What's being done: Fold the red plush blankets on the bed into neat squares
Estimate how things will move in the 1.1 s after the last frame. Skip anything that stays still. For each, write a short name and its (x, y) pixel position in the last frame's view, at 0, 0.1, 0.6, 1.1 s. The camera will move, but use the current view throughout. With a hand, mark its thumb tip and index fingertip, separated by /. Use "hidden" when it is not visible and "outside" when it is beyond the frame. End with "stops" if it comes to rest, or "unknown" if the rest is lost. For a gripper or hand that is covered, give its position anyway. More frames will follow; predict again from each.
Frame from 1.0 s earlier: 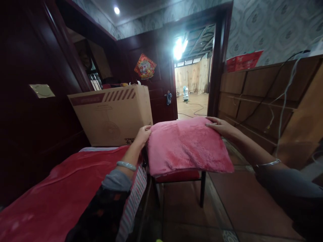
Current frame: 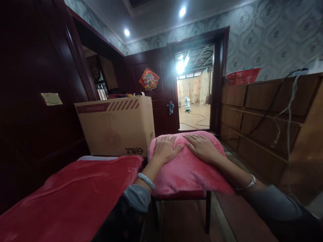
left hand: (182, 145)/(177, 137) (180, 146)/(174, 137) (168, 150)/(161, 139) (189, 146)/(186, 137)

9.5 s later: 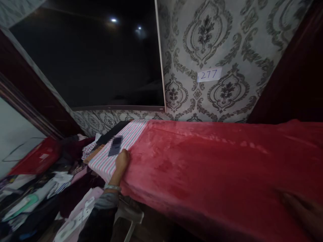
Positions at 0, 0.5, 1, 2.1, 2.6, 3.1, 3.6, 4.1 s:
large red plush blanket: (222, 171) (246, 183) (244, 164) hidden hidden hidden (250, 161) (259, 163)
left hand: (129, 152)/(128, 154) (133, 155)/(130, 150) (209, 141)/(207, 134) (212, 148)/(210, 142) (218, 149)/(214, 143) (219, 150)/(217, 147) (243, 148)/(243, 144) (283, 151)/(282, 142)

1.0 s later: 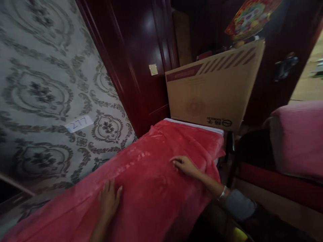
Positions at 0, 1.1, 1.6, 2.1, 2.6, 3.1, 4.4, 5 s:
large red plush blanket: (146, 185) hidden hidden hidden (157, 169) (161, 165) (160, 163) (159, 161)
left hand: (118, 189)/(115, 181) (128, 189)/(126, 183) (130, 187)/(128, 182) (130, 187)/(130, 184) (143, 169)/(143, 164) (159, 153)/(157, 147) (160, 153)/(157, 148) (162, 153)/(160, 147)

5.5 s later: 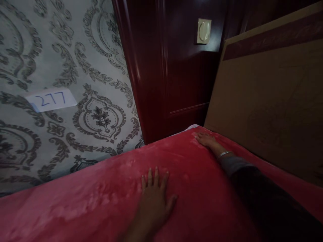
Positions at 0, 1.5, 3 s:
large red plush blanket: (164, 188) (167, 206) (165, 209)
left hand: (174, 194)/(167, 173) (173, 188)/(168, 169) (172, 184)/(169, 169)
right hand: (192, 135)/(193, 133) (310, 182)/(306, 181) (310, 200)/(314, 190)

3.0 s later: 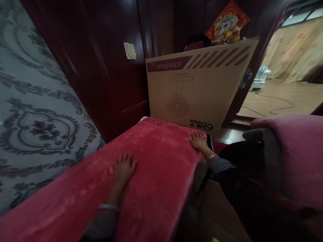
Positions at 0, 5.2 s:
large red plush blanket: (134, 178) (105, 216)
right hand: (188, 138)/(190, 134) (100, 193)/(100, 182)

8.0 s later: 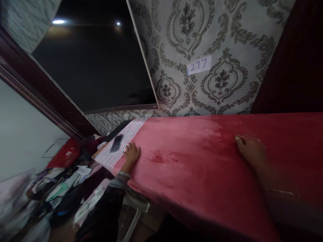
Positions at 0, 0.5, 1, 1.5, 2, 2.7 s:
large red plush blanket: (227, 161) (233, 163) (232, 164) (225, 161) (219, 160) (207, 159)
left hand: (140, 147)/(135, 142) (176, 155)/(174, 145) (159, 149)/(156, 140) (198, 138)/(195, 131) (199, 137)/(196, 130) (195, 132)/(197, 130)
right hand: (238, 137)/(235, 138) (238, 138)/(235, 139) (237, 137)/(234, 137) (231, 134)/(232, 126) (255, 141)/(257, 134) (205, 158)/(205, 145)

